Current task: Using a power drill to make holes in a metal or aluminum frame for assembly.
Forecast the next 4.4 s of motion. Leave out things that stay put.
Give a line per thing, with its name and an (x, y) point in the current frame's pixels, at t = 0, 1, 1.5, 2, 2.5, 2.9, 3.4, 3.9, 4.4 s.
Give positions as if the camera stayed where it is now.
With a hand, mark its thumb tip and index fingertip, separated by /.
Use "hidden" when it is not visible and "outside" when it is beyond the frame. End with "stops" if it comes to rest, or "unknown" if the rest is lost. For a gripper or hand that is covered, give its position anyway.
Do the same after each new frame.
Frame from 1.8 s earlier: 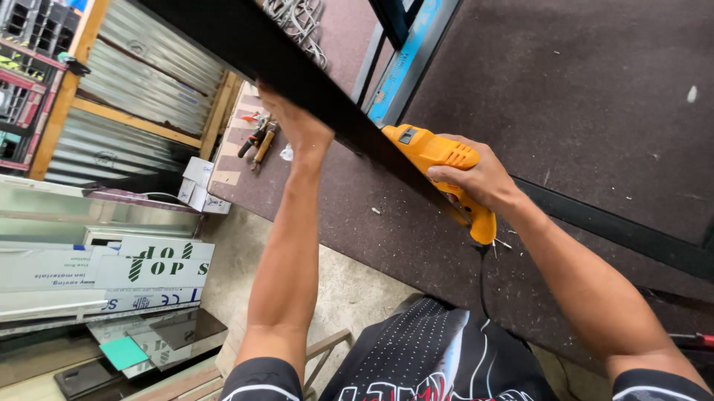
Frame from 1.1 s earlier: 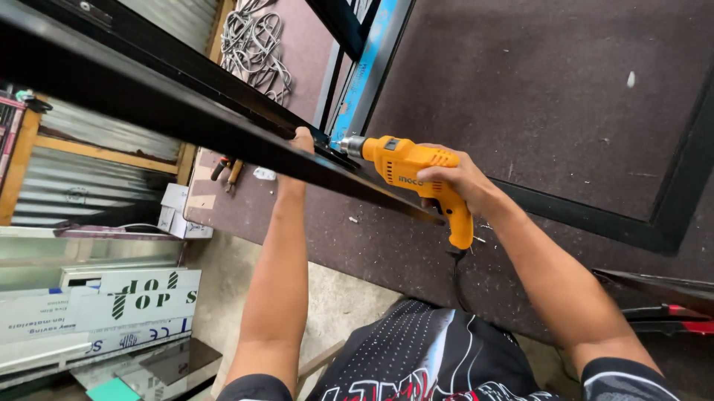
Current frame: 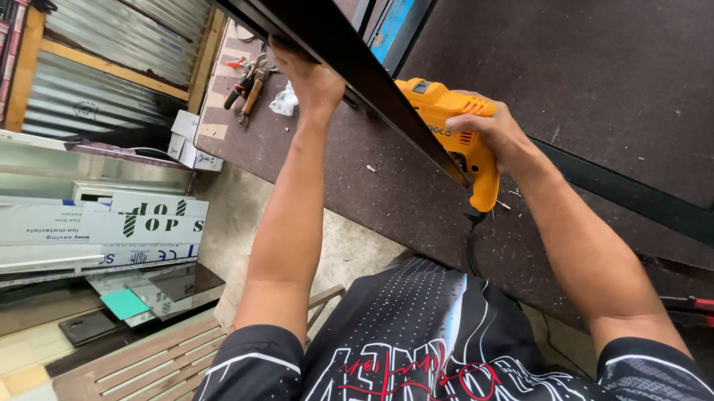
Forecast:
orange power drill: (448, 123) (448, 121) (450, 122) (450, 122) (451, 123) (449, 125) (449, 127) (449, 117) (503, 105)
small black hinged aluminum frame: (340, 61) (345, 68) (327, 67) (316, 65) (317, 66) (303, 66) (297, 56) (303, 17) outside
left hand: (334, 48)/(290, 24) (343, 53)/(294, 17) (335, 58)/(291, 22) (338, 63)/(333, 70) (337, 59)/(333, 69) (332, 58)/(326, 64) (338, 65)/(330, 79) (334, 58)/(304, 54) (330, 46)/(258, 32)
right hand: (451, 124)/(443, 99) (450, 126)/(443, 99) (450, 127)/(443, 102) (451, 128)/(446, 101) (452, 128)/(446, 100) (446, 132)/(444, 104) (443, 133)/(441, 109) (446, 110)/(439, 95) (493, 94)/(480, 64)

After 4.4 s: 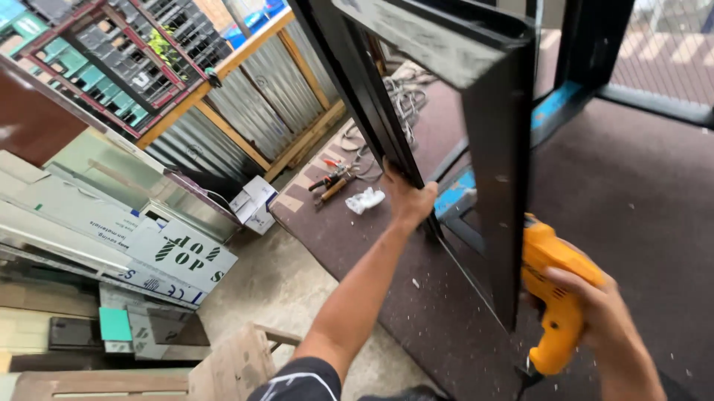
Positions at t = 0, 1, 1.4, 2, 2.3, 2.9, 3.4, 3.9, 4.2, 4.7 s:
orange power drill: (558, 284) (521, 120) (495, 115) (504, 115) (510, 112) (504, 112) (503, 118) (508, 119) (507, 117) (501, 114)
small black hinged aluminum frame: (446, 145) (405, 145) (382, 167) (383, 171) (378, 170) (384, 172) (388, 174) (397, 170) (394, 171) (405, 157)
left hand: (427, 184)/(380, 156) (393, 131)/(350, 95) (391, 133)/(380, 118) (390, 136)/(385, 154) (396, 136)/(356, 99) (394, 140)/(395, 150) (391, 142)/(397, 154) (399, 139)/(404, 155) (396, 139)/(399, 156) (398, 135)/(395, 142)
right hand: (552, 272)/(543, 244) (520, 167)/(529, 84) (486, 163)/(496, 85) (495, 160)/(502, 86) (497, 157)/(504, 81) (493, 160)/(503, 82) (493, 168)/(507, 88) (500, 164)/(519, 87) (499, 164)/(511, 86) (482, 160)/(503, 83)

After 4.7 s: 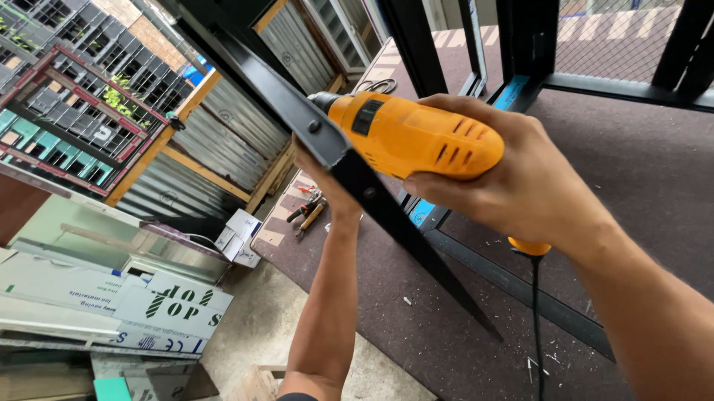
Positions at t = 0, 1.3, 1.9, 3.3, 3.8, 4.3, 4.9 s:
orange power drill: (426, 143) (486, 171) (476, 124) hidden hidden (484, 112) (452, 109)
small black hinged aluminum frame: (359, 178) (357, 189) (405, 184) (422, 186) (421, 186) (420, 192) (422, 186)
left hand: (349, 158)/(347, 166) (352, 145)/(282, 130) (333, 153)/(270, 122) (342, 157)/(280, 117) (342, 159)/(279, 119) (341, 157)/(278, 118) (336, 158)/(273, 122)
right hand: (416, 192)/(424, 110) (493, 222)/(490, 143) (455, 166)/(449, 90) unknown

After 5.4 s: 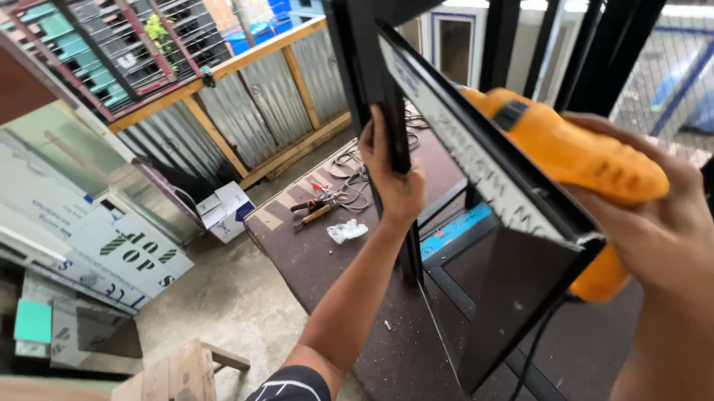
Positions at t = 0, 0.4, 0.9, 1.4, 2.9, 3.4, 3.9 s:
orange power drill: (569, 162) (595, 230) (568, 345) hidden (444, 367) (467, 400) (407, 287)
small black hinged aluminum frame: (457, 217) (380, 210) (297, 275) (332, 317) hidden hidden (262, 131)
left hand: (405, 163)/(373, 107) (389, 169)/(372, 121) (322, 207)/(306, 182) (338, 255)/(346, 248) unknown
right hand: (557, 190)/(567, 125) (591, 253)/(609, 196) (589, 376)/(610, 315) unknown

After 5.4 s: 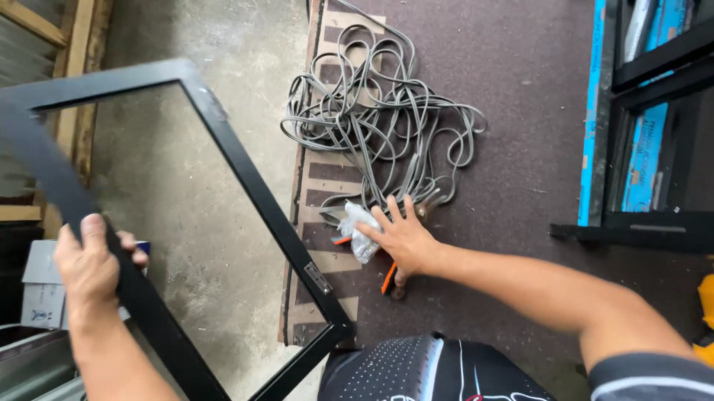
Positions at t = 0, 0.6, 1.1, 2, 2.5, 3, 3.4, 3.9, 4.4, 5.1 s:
small black hinged aluminum frame: (167, 245) (131, 286) (116, 382) (232, 233) (263, 217) (382, 223) stops
crumpled clear plastic bag: (360, 231) (387, 124) (351, 152) (297, 194) (543, 208) (524, 299) (505, 387) (536, 392) (394, 340) (308, 326)
black and yellow screwdriver: hidden (356, 204) (305, 190) (313, 203) (531, 229) (511, 322) outside outside (320, 398) outside
tangled gray cord: (379, 117) (387, 96) (378, 84) (358, 59) stops
orange and black hand riveter: (379, 254) (399, 163) (422, 118) (466, 33) stops
wooden-handled hammer: (402, 273) hidden hidden (486, 30) stops
left hand: (95, 215)/(101, 223) outside/(25, 318) outside (81, 262)/(108, 250) (158, 227)/(168, 235) (310, 183)/(283, 180) outside outside outside outside
right hand: (401, 284)/(356, 223) (410, 201)/(385, 120) unknown

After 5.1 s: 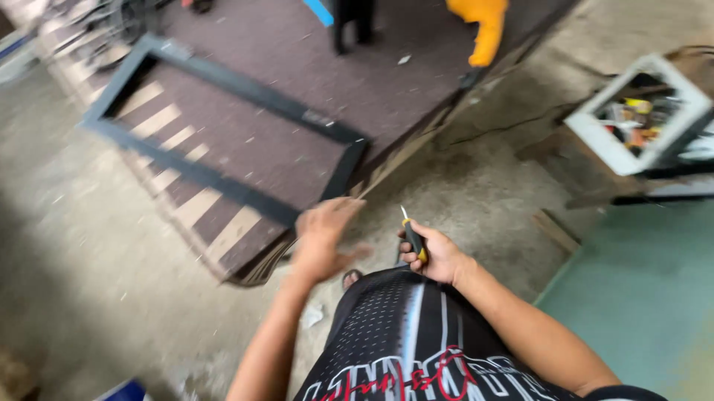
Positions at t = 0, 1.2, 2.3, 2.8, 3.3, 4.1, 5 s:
small black hinged aluminum frame: (229, 131) (290, 118) (269, 162) (261, 166) (270, 163) (271, 174) (267, 178)
black and yellow screwdriver: (414, 237) (379, 43) hidden hidden hidden hidden hidden
left hand: (368, 255)/(358, 202) (401, 178)/(389, 156) (298, 212)/(280, 206) (318, 103)/(311, 92) (313, 95)/(311, 95) (307, 90)/(302, 85) (147, 251)/(134, 264)
right hand: (412, 222)/(401, 235) (416, 122)/(417, 103) (406, 171)/(412, 146) (408, 228)/(426, 205) (435, 272)/(454, 259) (429, 273)/(446, 259) (389, 172)/(403, 156)

